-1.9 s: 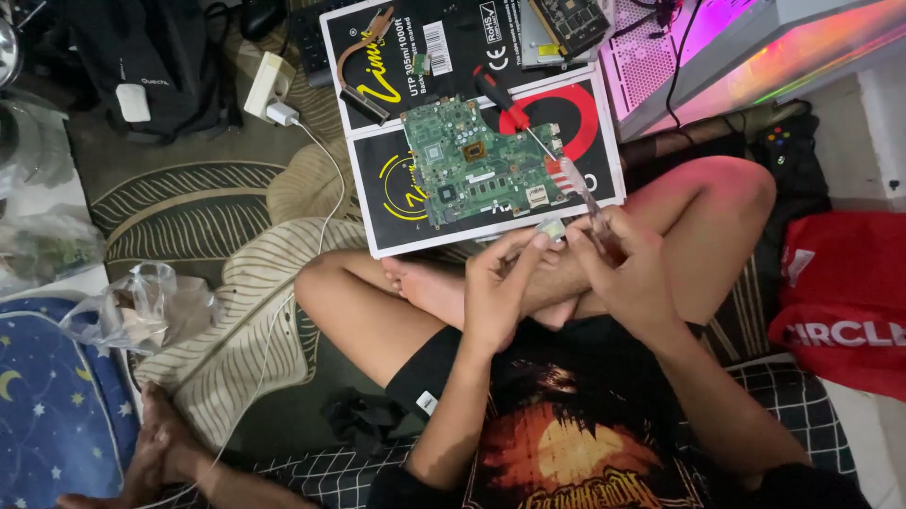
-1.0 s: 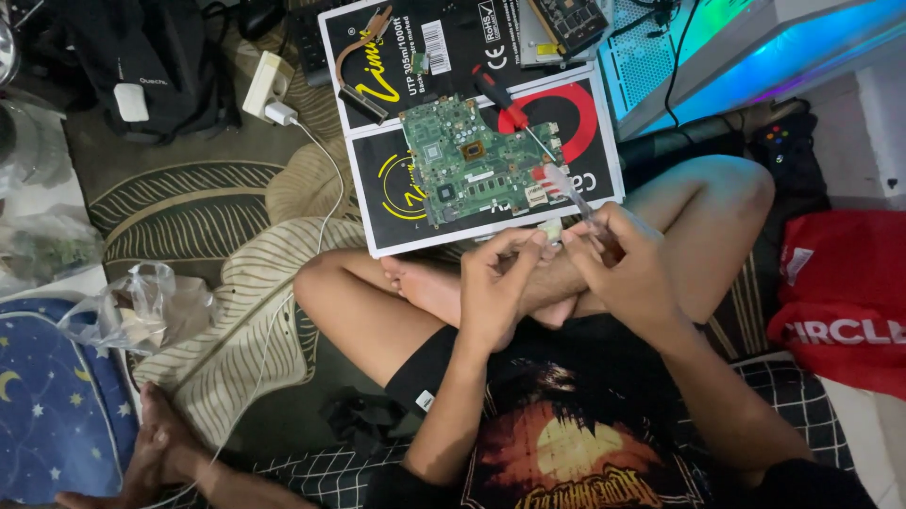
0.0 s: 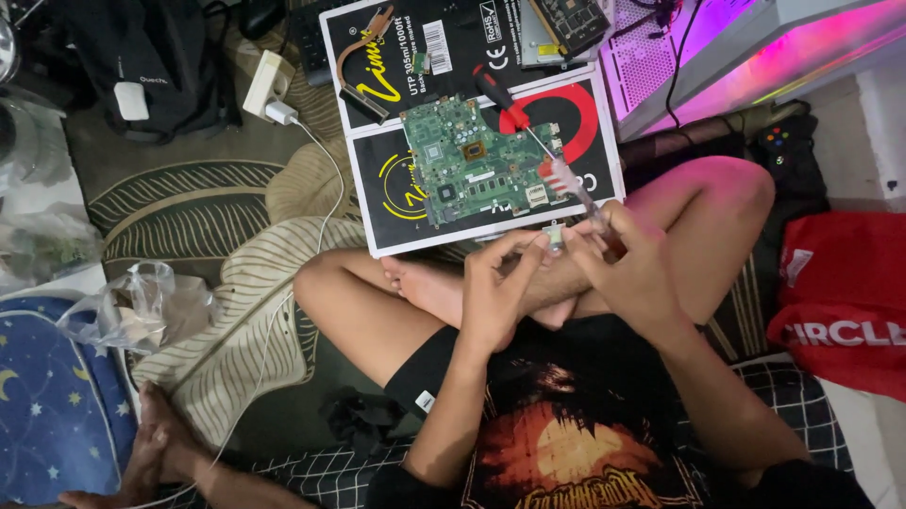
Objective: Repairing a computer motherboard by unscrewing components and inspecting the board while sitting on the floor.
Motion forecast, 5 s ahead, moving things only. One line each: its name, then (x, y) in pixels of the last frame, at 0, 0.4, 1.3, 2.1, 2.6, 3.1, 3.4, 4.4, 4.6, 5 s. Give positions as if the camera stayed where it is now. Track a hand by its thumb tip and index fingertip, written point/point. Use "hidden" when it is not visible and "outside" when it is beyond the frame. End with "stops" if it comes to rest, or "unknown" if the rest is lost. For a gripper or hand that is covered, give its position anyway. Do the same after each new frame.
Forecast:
clear toothbrush with red and white bristles: (590, 206) (588, 208) (586, 211) (591, 206) (592, 204) (586, 204) (578, 227) (578, 221) (574, 234) (605, 201)
small square metal heatsink plate: (555, 235) (554, 232) (556, 235) (554, 233) (554, 232) (548, 233) (526, 219) (525, 216) (526, 219) (534, 220)
left hand: (547, 247)/(556, 243) (546, 243)/(557, 242) (546, 245)/(555, 238) (546, 242)/(555, 231) (555, 244)/(554, 228) (542, 238)/(550, 226) (529, 237)/(526, 214) (528, 234)/(522, 208) (526, 234)/(516, 206) (535, 237)/(526, 218)
right hand: (563, 238)/(585, 244) (564, 242)/(590, 248) (568, 246)/(570, 241) (561, 241)/(559, 238) (564, 244)/(564, 240) (571, 237)/(576, 214) (585, 242)/(578, 223) (607, 231)/(590, 214) (600, 238)/(583, 227) (613, 218)/(607, 202)

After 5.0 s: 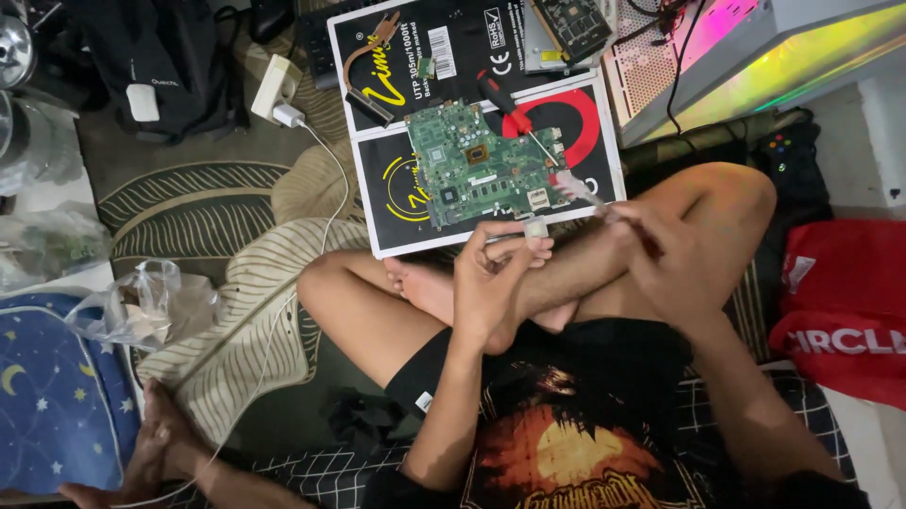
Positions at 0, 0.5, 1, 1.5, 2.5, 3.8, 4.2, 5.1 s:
clear toothbrush with red and white bristles: (604, 211) (591, 210) (566, 251) (572, 253) (574, 212) (579, 212) (576, 223) (539, 246)
small square metal heatsink plate: (535, 228) (556, 235) (524, 224) (522, 222) (529, 227) (553, 256) (540, 268) (498, 212)
left hand: (536, 244)/(527, 225) (552, 257)/(553, 241) (514, 230)/(531, 237) (514, 228)/(528, 236) (521, 240)/(527, 236) (554, 278)/(545, 232) (547, 291)/(553, 248) (500, 223)/(504, 189)
right hand: (612, 227)/(607, 211) (573, 238)/(573, 240) (574, 264)/(576, 256) (578, 266)/(581, 258) (560, 243)/(548, 233) (569, 249)/(559, 261) (564, 262)/(555, 265) (560, 278)/(548, 249)

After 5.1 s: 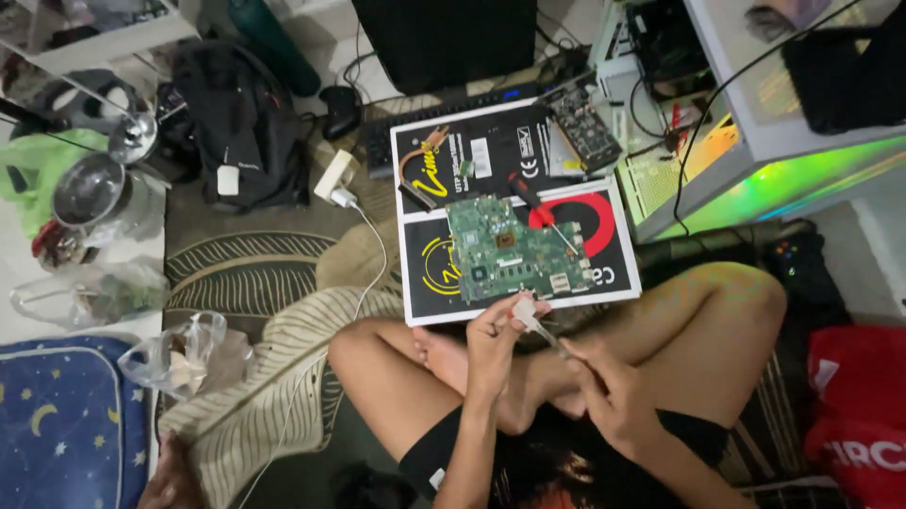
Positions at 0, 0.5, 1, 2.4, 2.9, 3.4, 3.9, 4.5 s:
clear toothbrush with red and white bristles: (558, 344) (565, 330) (577, 324) (590, 309) (572, 321) (603, 294) (588, 327) (590, 324)
small square metal heatsink plate: (522, 311) (532, 310) (546, 311) (524, 303) (528, 300) (534, 300) (568, 326) (532, 310)
left hand: (524, 320)/(528, 293) (531, 323)/(532, 298) (542, 327)/(543, 299) (515, 310)/(528, 292) (512, 302)/(524, 283) (526, 309)/(538, 290) (566, 353)/(565, 337) (529, 322)/(531, 327)
right hand: (577, 375)/(565, 347) (578, 358)/(571, 332) (587, 351)/(585, 328) (602, 331)/(597, 317) (589, 346)/(582, 336) (617, 321)/(613, 302) (579, 349)/(581, 347) (615, 347)/(610, 328)

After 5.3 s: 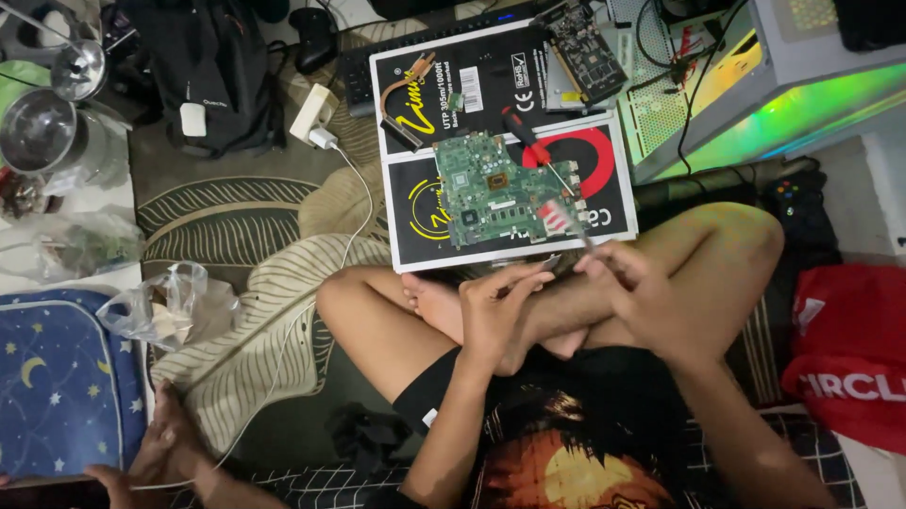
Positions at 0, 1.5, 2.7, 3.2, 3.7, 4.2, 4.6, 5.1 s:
clear toothbrush with red and white bristles: (589, 247) (562, 283) (554, 294) (553, 291) (542, 310) (555, 290) (551, 305) (619, 245)
small square metal heatsink plate: (548, 263) (515, 277) (507, 282) (505, 279) (503, 282) (504, 279) (501, 280) (508, 291)
left hand: (547, 278)/(548, 272) (511, 284)/(514, 274) (506, 290)/(504, 281) (502, 289)/(501, 282) (499, 292)/(504, 281) (501, 290)/(502, 276) (497, 289)/(501, 280) (491, 292)/(527, 283)
right hand: (587, 267)/(580, 265) (589, 298)/(571, 278) (566, 310)/(552, 288) (578, 310)/(559, 289) (563, 324)/(545, 305) (576, 309)/(557, 289) (579, 323)/(556, 298) (633, 270)/(614, 243)

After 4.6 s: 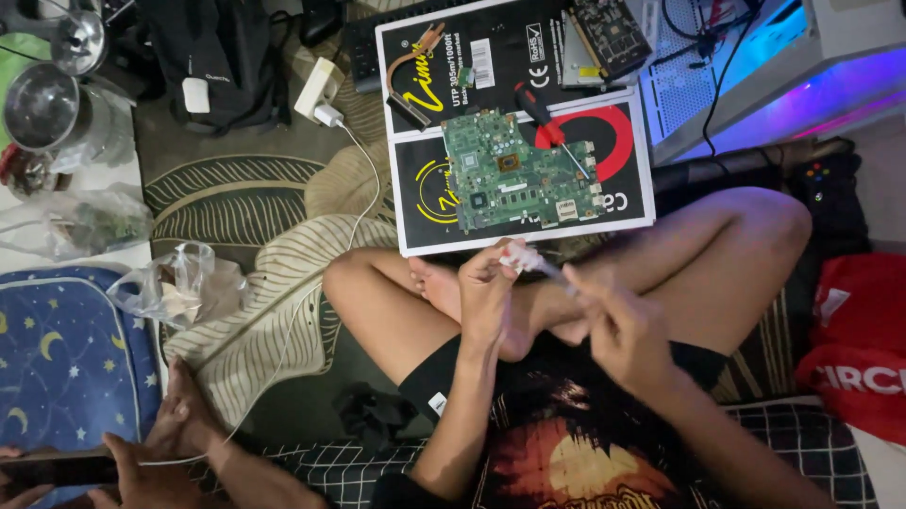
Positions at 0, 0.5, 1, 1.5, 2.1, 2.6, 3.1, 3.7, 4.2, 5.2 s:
clear toothbrush with red and white bristles: (566, 284) (642, 222) (650, 211) (649, 213) (650, 213) (655, 210) (651, 216) (647, 213) (605, 236) (567, 191)
small square metal heatsink plate: (514, 257) (521, 270) (542, 298) (547, 305) (553, 294) (487, 117) (578, 20) (446, 75) (444, 65) (444, 65)
left hand: (510, 267)/(513, 256) (503, 271)/(541, 261) (509, 316)/(563, 267) (507, 311)/(573, 285) (522, 305)/(576, 267) (480, 117)/(487, 111) (574, 25)/(578, 16) (443, 71)/(444, 63) (453, 193)/(454, 177) (451, 203)/(460, 170)
right hand: (595, 303)/(572, 277) (657, 249)/(637, 219) (656, 229)/(645, 215) (652, 234)/(650, 214) (655, 232)/(650, 211) (656, 226)/(657, 210) (651, 236)/(656, 214) (648, 230)/(651, 211) (612, 256)/(610, 265) (596, 202)/(571, 189)

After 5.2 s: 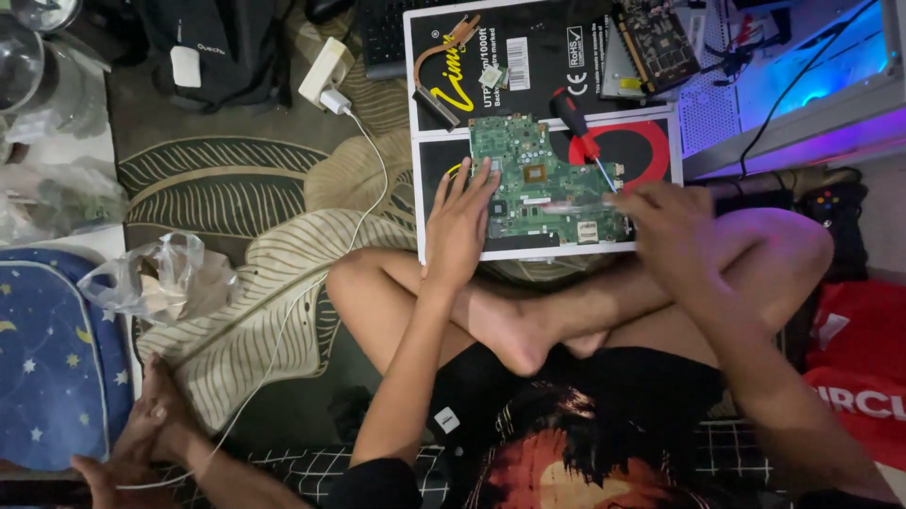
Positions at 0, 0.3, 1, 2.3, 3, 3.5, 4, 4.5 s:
clear toothbrush with red and white bristles: (602, 202) (639, 172) (623, 167) (657, 140) (638, 171) (630, 151) (598, 154) (560, 138)
green laptop motherboard: (539, 185) (539, 185) (546, 179) (496, 190) (548, 166) (546, 152) stops
red and black screwdriver: (585, 139) (585, 139) (595, 130) (631, 111) (623, 103) stops
left hand: (484, 205)/(497, 172) (493, 192)/(496, 167) (503, 182)/(478, 177) (472, 222)/(449, 192) (501, 171)/(500, 157) (494, 159)/(497, 145) (478, 154)/(487, 140) (477, 146)/(482, 134)
right hand: (631, 216)/(607, 201) (646, 183)/(652, 169) (630, 167)/(631, 166) (651, 149)/(672, 155) (672, 188)/(657, 196) (668, 168)/(656, 158) (637, 158)/(615, 155) (607, 149)/(582, 129)

